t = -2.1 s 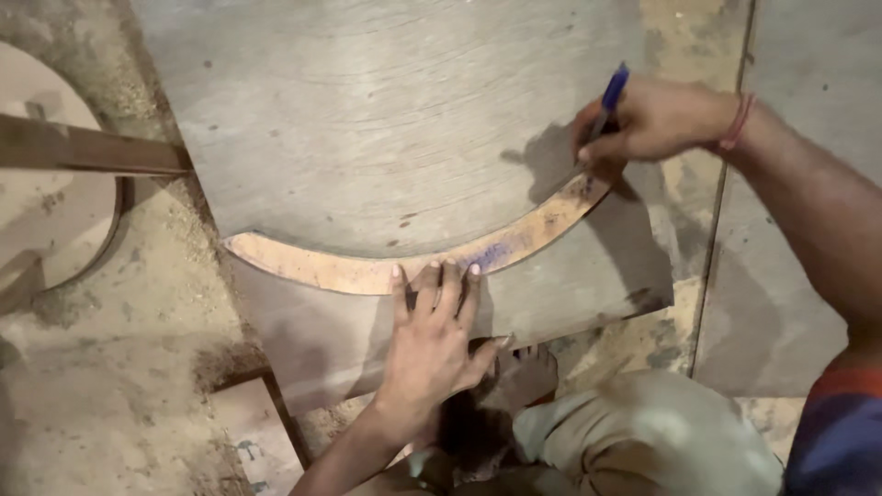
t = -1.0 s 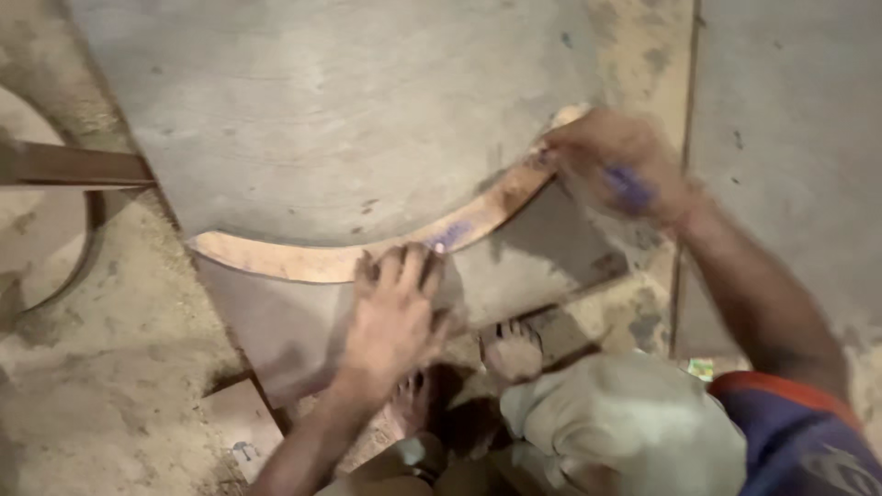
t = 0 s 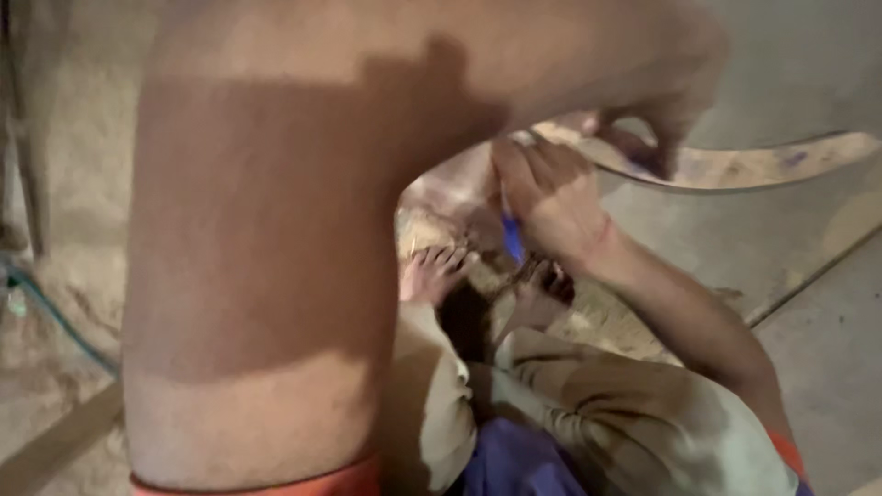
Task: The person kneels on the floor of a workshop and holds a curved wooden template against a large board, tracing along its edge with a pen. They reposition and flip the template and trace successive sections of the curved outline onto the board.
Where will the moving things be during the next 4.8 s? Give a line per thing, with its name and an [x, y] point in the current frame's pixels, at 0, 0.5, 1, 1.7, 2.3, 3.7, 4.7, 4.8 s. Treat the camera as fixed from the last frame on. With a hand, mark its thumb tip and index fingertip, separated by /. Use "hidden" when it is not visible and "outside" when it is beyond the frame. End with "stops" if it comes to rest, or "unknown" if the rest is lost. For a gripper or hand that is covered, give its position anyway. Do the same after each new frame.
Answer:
curved wooden template: [659, 167] [666, 164] [657, 165] [628, 151] [620, 149] [592, 195] stops
blue capped pen: [511, 227] [533, 227] [553, 226] outside outside [829, 249] [814, 261] [816, 261]
left hand: [562, 139]/[587, 146] [540, 138]/[544, 136] [627, 158]/[613, 144] [678, 177]/[625, 123] [641, 136]/[654, 170] [454, 132]/[411, 17] [460, 131]/[405, 27] [461, 131]/[406, 25]
right hand: [505, 172]/[510, 166] [399, 85]/[403, 78] [541, 202]/[548, 197] [864, 181]/[859, 177] outside [807, 212]/[856, 198] [790, 218]/[792, 219] [794, 217]/[796, 212]

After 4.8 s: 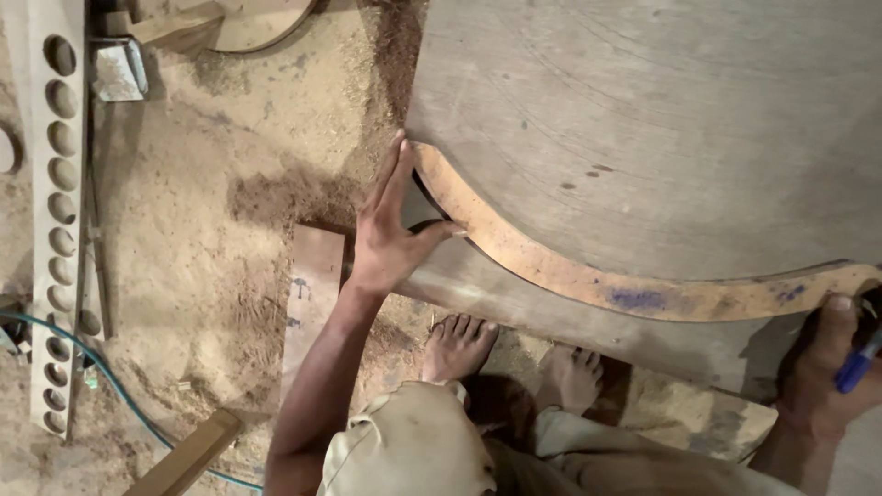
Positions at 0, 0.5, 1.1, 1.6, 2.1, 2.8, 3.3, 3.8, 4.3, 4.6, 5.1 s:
curved wooden template: [595, 287] [588, 283] [596, 285] [597, 284] [610, 292] [599, 288] [608, 287] [600, 283] [595, 281] [608, 282] [651, 303]
blue capped pen: [865, 355] [864, 346] [873, 333] [870, 331] [718, 251] [484, 125] [661, 267] outside outside [778, 386] [719, 427]
left hand: [463, 229]/[403, 145] [455, 232]/[405, 151] [457, 232]/[407, 148] [600, 374]/[611, 297] [598, 378]/[604, 303] [577, 342]/[591, 315] [599, 371]/[612, 303] [599, 370]/[621, 297] [576, 342]/[611, 297] [584, 286]/[602, 283] [546, 263]/[552, 266]
right hand: [832, 305]/[835, 297] [835, 303]/[880, 293] [814, 290]/outside [809, 299]/[878, 288] [670, 219]/[668, 184] [452, 144]/[450, 142] [631, 280]/[625, 271] [870, 254]/[859, 248] outside [764, 338]/[771, 317] [690, 360]/[702, 343]

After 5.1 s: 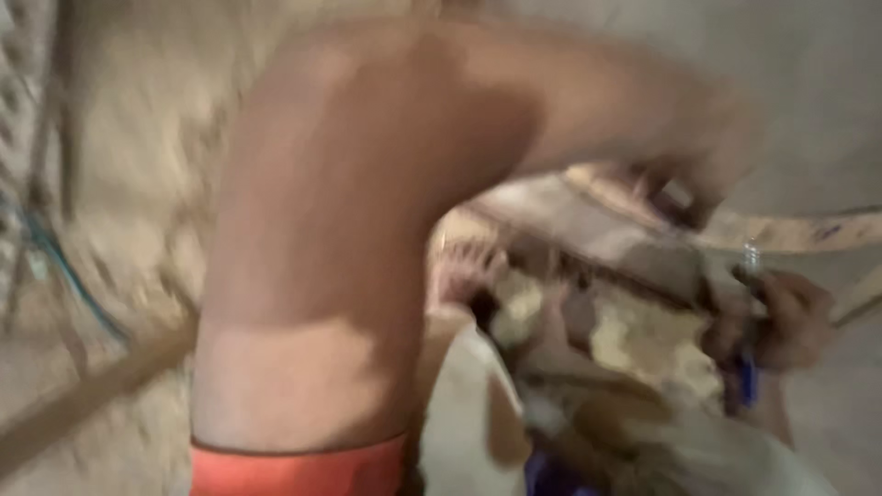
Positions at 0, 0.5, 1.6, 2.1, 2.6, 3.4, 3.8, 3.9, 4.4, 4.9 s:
curved wooden template: [700, 225] [705, 231] [638, 206] [655, 208] [651, 207] [650, 203] [626, 243] stops
blue capped pen: [748, 344] hidden [862, 326] outside [853, 311] outside [859, 314] [861, 314] [844, 317] [843, 321]
left hand: [596, 177]/[599, 183] [575, 179]/[583, 189] [668, 207]/[667, 220] [685, 184]/[696, 218] [677, 177]/[701, 222] [515, 86]/outside [498, 162]/[462, 62] [493, 178]/[459, 71] [487, 182]/[452, 85] [500, 179]/[457, 71]
right hand: [730, 281]/[745, 266] [458, 139]/[454, 114] [825, 281]/[827, 273] outside [856, 265]/[849, 262] outside [854, 275]/outside [855, 276]/outside [846, 281]/[875, 274] [840, 280]/[855, 274]

